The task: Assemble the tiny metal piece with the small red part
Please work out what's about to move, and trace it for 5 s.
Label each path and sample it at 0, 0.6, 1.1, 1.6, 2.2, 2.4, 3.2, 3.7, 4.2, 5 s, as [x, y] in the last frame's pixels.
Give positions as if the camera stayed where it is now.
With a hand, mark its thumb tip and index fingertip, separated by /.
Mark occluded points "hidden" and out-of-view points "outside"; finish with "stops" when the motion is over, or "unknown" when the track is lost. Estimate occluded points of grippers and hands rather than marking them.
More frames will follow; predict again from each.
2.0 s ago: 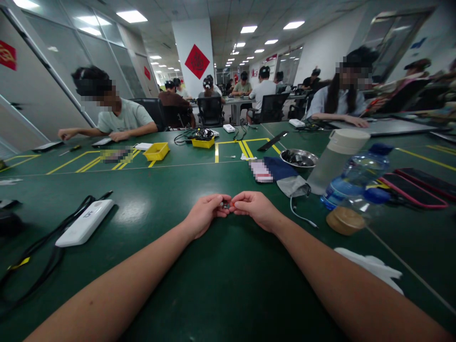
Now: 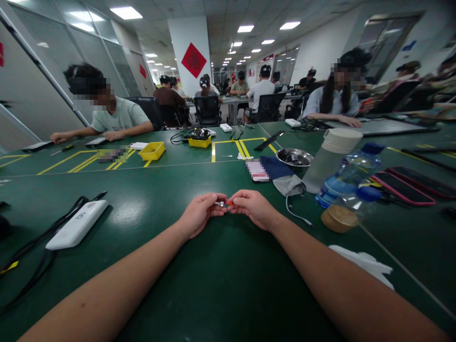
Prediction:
left hand: [219, 195]/[227, 198] [221, 198]/[227, 197] [225, 205]/[229, 198] [224, 206]/[230, 200] [222, 203]/[227, 197] [225, 208]/[228, 198] stops
right hand: [232, 201]/[232, 201] [232, 202]/[232, 201] [230, 208]/[231, 204] [228, 208]/[231, 203] [233, 197]/[231, 199] [231, 203]/[231, 201] [228, 211]/[228, 205] stops

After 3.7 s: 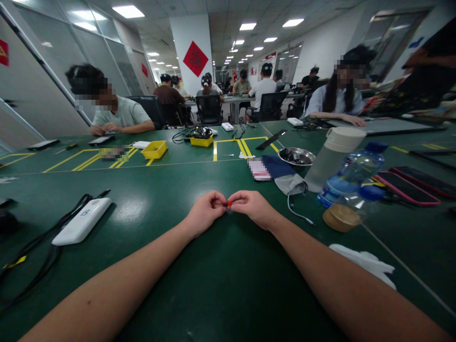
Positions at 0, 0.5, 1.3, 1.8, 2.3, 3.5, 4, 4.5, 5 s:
tiny silver metal piece: [224, 204] [225, 204] [225, 204] [228, 205] [228, 206] [226, 203] [226, 203] [215, 193] [221, 197]
left hand: [227, 210]/[226, 204] [226, 209]/[226, 204] [229, 209]/[228, 203] [229, 209]/[231, 205] [230, 213]/[233, 206] [229, 210]/[230, 206] [228, 207]/[233, 205] [221, 198]/[224, 193] [219, 196]/[223, 194]
right hand: [230, 209]/[228, 203] [230, 209]/[229, 202] [230, 207]/[230, 203] [229, 208]/[228, 195] [231, 206]/[229, 193] [232, 206]/[230, 200] [229, 207]/[228, 199] [224, 226]/[223, 222] [228, 200]/[230, 202]

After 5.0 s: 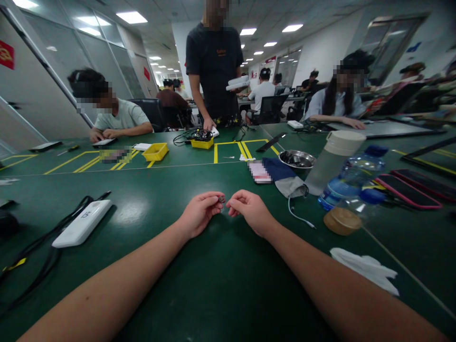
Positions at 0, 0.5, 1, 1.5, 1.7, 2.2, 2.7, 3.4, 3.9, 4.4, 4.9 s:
left hand: [219, 199]/[223, 196] [220, 201]/[225, 197] [227, 207]/[226, 201] [223, 206]/[223, 202] [222, 205]/[224, 202] [221, 209]/[227, 202] [223, 203]/[225, 200] [227, 207]/[228, 196] [226, 208]/[222, 205] [224, 205]/[230, 199] [225, 206]/[232, 203]

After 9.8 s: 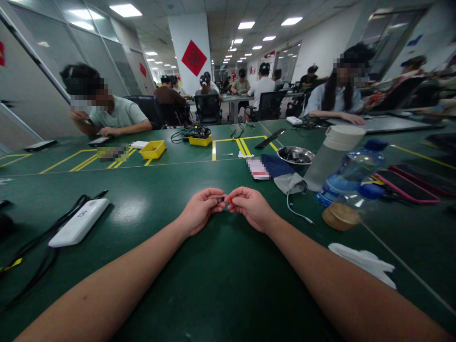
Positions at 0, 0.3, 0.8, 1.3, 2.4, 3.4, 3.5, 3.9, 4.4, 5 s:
small red part: [229, 199] [229, 200] [228, 200] hidden [223, 208] hidden hidden hidden hidden hidden
left hand: [222, 201]/[223, 194] [224, 205]/[225, 195] [223, 201]/[222, 195] [225, 203]/[225, 200] [223, 197]/[228, 205] [217, 192]/[220, 198] [219, 195]/[219, 200] [207, 203]/[210, 204] [127, 196]/[130, 189] [173, 191]/[178, 193]
right hand: [231, 201]/[231, 198] [230, 202]/[232, 198] [229, 201]/[231, 197] [226, 204]/[229, 202] [223, 211]/[220, 205] [223, 208]/[220, 205] [224, 208]/[220, 206] [224, 209]/[222, 212] stops

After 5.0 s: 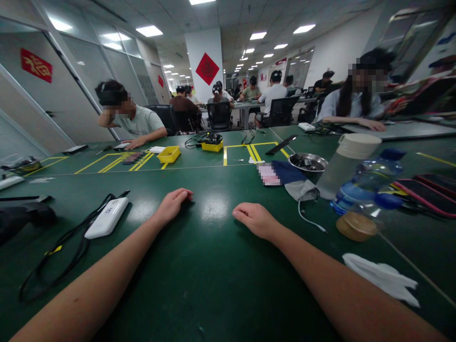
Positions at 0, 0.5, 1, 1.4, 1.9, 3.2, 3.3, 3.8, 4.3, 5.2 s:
tiny silver metal piece: hidden [227, 214] [234, 212] [234, 209] [231, 209] [231, 206] [231, 207] [232, 207] [230, 204] [234, 206]
small red part: hidden [237, 214] hidden hidden hidden [240, 204] [239, 206] [239, 207] [240, 206] [242, 206]
left hand: [188, 193]/[192, 195] [222, 206]/[225, 201] [234, 217]/[237, 210] [235, 213]/[231, 211] [230, 208]/[230, 202] [231, 204]/[234, 202] [228, 199]/[233, 202] [233, 206]/[234, 203] [220, 193]/[231, 198] [226, 198]/[235, 200]
right hand: [234, 213]/[234, 218] [248, 209]/[239, 207] [240, 214]/[240, 214] [238, 207]/[238, 204] [239, 209]/[233, 208] [241, 201]/[239, 204] [242, 200]/[240, 203] [240, 205]/[239, 205] [246, 192]/[240, 203] [244, 204]/[243, 201]

